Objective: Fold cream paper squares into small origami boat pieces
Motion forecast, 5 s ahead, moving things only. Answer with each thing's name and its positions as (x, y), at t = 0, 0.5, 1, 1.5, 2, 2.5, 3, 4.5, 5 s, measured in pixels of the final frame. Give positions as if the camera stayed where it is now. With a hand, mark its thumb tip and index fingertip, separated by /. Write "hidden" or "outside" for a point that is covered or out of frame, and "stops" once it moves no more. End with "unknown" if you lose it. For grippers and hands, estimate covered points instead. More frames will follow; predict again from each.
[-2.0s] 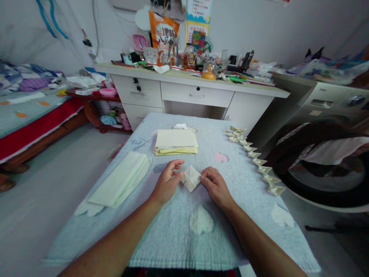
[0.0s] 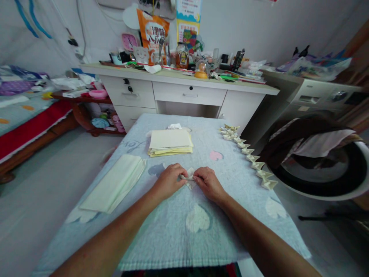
left hand: (185, 180)/(187, 179) (187, 179)/(188, 181) (184, 178)/(184, 179) (183, 176)/(184, 178) (184, 175)/(183, 177) (180, 175)/(180, 177) (186, 178)/(192, 175) (189, 186)/(196, 180) (190, 185)/(198, 178)
right hand: (194, 177)/(194, 180) (196, 180)/(194, 179) (194, 176)/(195, 178) (194, 172)/(196, 175) (195, 171)/(196, 174) (195, 171)/(196, 174) (195, 172)/(196, 174) (200, 171)/(200, 174) (204, 171)/(203, 171)

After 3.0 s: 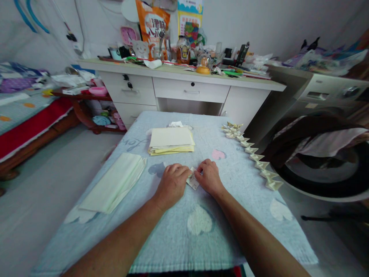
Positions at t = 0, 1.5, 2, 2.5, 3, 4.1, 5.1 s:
left hand: (187, 178)/(194, 175) (191, 186)/(197, 180) (191, 186)/(200, 178) (191, 186)/(200, 179) (189, 186)/(197, 183) (183, 175)/(182, 175) (183, 176)/(184, 173)
right hand: (196, 171)/(197, 174) (202, 171)/(201, 174) (206, 171)/(205, 170) (203, 175)/(202, 159) (198, 173)/(192, 171) (188, 175)/(192, 172) (204, 173)/(205, 168)

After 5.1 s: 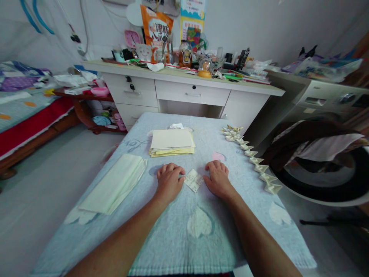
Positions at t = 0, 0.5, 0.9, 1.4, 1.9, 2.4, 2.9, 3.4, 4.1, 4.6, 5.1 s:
small folded cream paper: (193, 181) (193, 183) (192, 169) (194, 172) (192, 173) (191, 181) (190, 176) stops
left hand: (183, 177)/(184, 175) (188, 179)/(190, 168) (189, 172)/(187, 171) (191, 174)/(190, 168) (188, 172)/(186, 172) (183, 182)/(188, 183) (185, 182)/(186, 183) (189, 177)/(187, 179) (185, 175)/(181, 178) stops
right hand: (204, 175)/(206, 170) (195, 178)/(197, 175) (194, 175)/(197, 166) (195, 177)/(198, 179) (197, 177)/(195, 176) (199, 180)/(192, 179) (198, 181)/(195, 180) (197, 177)/(197, 178) (197, 174)/(199, 178) stops

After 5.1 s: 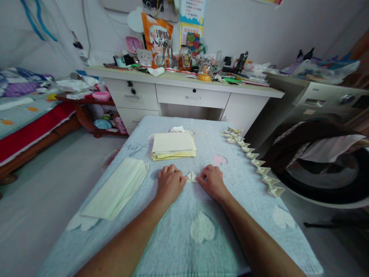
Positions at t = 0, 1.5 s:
left hand: (186, 177)/(182, 181) (191, 185)/(197, 183)
right hand: (197, 178)/(201, 181) (199, 178)/(202, 171)

